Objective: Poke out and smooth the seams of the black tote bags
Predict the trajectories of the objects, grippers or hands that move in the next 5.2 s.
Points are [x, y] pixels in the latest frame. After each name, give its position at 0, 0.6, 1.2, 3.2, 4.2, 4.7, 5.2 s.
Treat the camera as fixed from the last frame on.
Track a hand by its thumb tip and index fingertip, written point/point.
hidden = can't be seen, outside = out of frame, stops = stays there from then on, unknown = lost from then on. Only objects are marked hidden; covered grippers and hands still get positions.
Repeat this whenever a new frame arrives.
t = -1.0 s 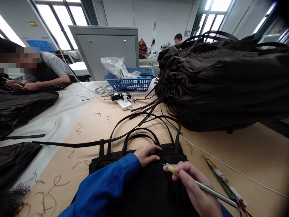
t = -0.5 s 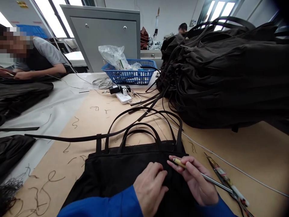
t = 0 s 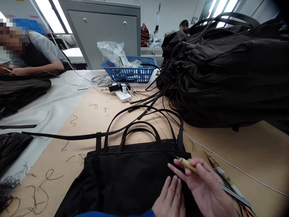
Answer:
metal pen-shaped tool with yellow tip: [209, 178] [206, 183] [213, 185] [210, 192] [201, 196] stops
left hand: [180, 196]/[183, 187] [158, 178]/[166, 173] [139, 148]/[146, 146] [138, 147]/[144, 146] [161, 173]/[164, 177] [159, 174]/[164, 180] [158, 175]/[163, 181]
right hand: [196, 166]/[189, 165] [192, 168]/[187, 167] [199, 169]/[193, 168] [196, 176]/[191, 179] [174, 178]/[172, 184] stops

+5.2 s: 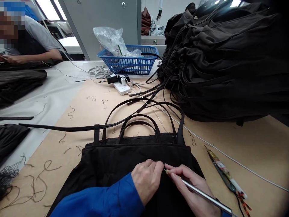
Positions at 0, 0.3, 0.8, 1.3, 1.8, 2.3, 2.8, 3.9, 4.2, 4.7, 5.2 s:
metal pen-shaped tool with yellow tip: [198, 191] [197, 191] [197, 191] [201, 192] [192, 162] [190, 161] [188, 161] [188, 161] [195, 160] [202, 173] [198, 188]
left hand: [155, 168]/[161, 174] [156, 168]/[161, 174] [155, 168]/[162, 173] [151, 166]/[154, 170] [156, 144]/[159, 143] [156, 143]/[157, 147] [155, 145]/[158, 147] [152, 139]/[155, 142] [119, 120]/[121, 123] [81, 150]/[80, 142] [83, 150]/[83, 145]
right hand: [171, 172]/[168, 177] [171, 173]/[167, 177] [170, 173]/[167, 177] [173, 172]/[170, 176] [169, 148]/[167, 151] [168, 150]/[165, 152] [167, 151]/[163, 151] [167, 152]/[163, 152] [173, 147]/[169, 150] [175, 156]/[172, 160] [172, 173]/[171, 179]

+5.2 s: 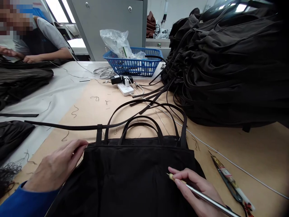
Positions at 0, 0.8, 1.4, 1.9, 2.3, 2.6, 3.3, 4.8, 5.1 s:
metal pen-shaped tool with yellow tip: [202, 195] [201, 196] [202, 194] [186, 185] [172, 177] [157, 168] [135, 179] [136, 186] [135, 186]
left hand: [86, 149]/[86, 144] [86, 147]/[86, 145] [83, 146]/[84, 144] [68, 148]/[73, 149] [100, 172]/[108, 171] [113, 178]/[116, 182] [99, 178]/[107, 178] [99, 177]/[106, 180] [98, 178]/[106, 181]

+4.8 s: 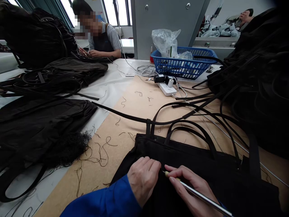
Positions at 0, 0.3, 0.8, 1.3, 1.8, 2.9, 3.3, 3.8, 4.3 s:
metal pen-shaped tool with yellow tip: [198, 193] [198, 194] [198, 194] [209, 185] [194, 157] [191, 157] [191, 157] [196, 159] [184, 146]
left hand: [155, 167]/[160, 173] [155, 167]/[160, 174] [155, 167]/[160, 173] [146, 148]/[152, 151] [155, 147]/[158, 153] [158, 144]/[161, 149] [158, 144]/[161, 148] [131, 113]/[130, 117] [144, 139]/[148, 139]
right hand: [171, 176]/[168, 182] [171, 176]/[168, 182] [171, 176]/[168, 181] [179, 164]/[175, 169] [172, 146]/[172, 153] [171, 148]/[169, 154] [171, 148]/[169, 153] [173, 148]/[171, 154] [162, 136]/[161, 144]

